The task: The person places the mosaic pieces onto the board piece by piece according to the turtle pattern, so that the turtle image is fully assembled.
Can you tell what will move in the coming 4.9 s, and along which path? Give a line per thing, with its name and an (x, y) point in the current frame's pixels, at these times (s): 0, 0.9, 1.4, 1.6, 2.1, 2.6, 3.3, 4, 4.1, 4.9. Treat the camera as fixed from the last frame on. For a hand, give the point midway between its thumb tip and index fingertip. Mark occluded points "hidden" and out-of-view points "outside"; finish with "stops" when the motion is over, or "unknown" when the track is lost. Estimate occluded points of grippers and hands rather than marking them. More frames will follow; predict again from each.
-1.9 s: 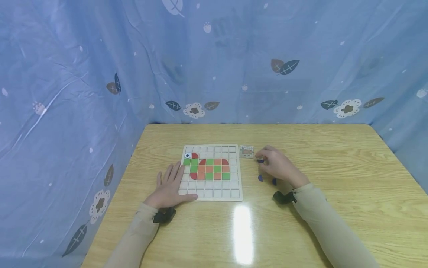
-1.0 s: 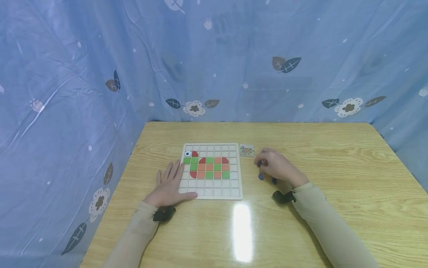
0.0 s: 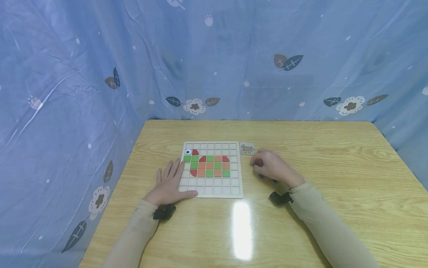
blue semicircle mosaic piece: (255, 164) (234, 166) stops
right hand: (254, 168) (233, 167) (233, 168) (233, 167) (234, 167) (234, 167) (242, 156) (257, 164) (260, 170) (262, 181)

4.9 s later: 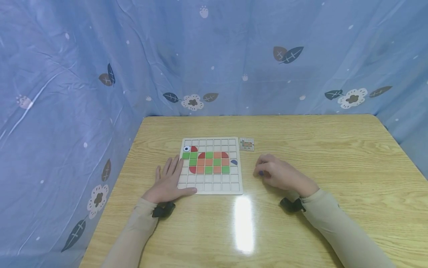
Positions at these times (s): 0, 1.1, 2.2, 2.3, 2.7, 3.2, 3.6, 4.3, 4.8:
blue semicircle mosaic piece: (261, 173) (269, 172) (257, 174) (253, 172) (228, 171) (205, 175) (198, 177) stops
right hand: (262, 177) (270, 178) (257, 179) (253, 178) (228, 175) (205, 179) (197, 181) (196, 182) (201, 182)

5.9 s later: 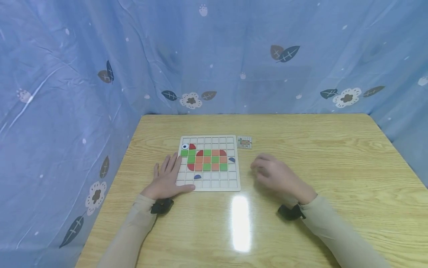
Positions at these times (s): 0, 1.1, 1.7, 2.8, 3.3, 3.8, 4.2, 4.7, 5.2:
blue semicircle mosaic piece: hidden (274, 176) (274, 177) (262, 176) (238, 169) (218, 172) (214, 174) stops
right hand: (256, 173) (274, 177) (273, 182) (261, 180) (236, 175) (219, 177) (214, 176) stops

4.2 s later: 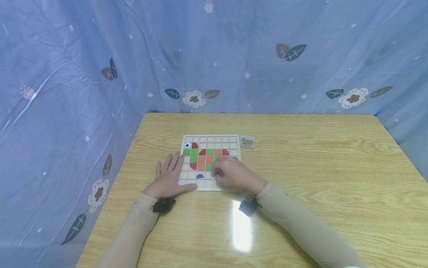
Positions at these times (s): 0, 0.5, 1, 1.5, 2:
right hand: (217, 176) (216, 178) (215, 178) (207, 179) (210, 170)

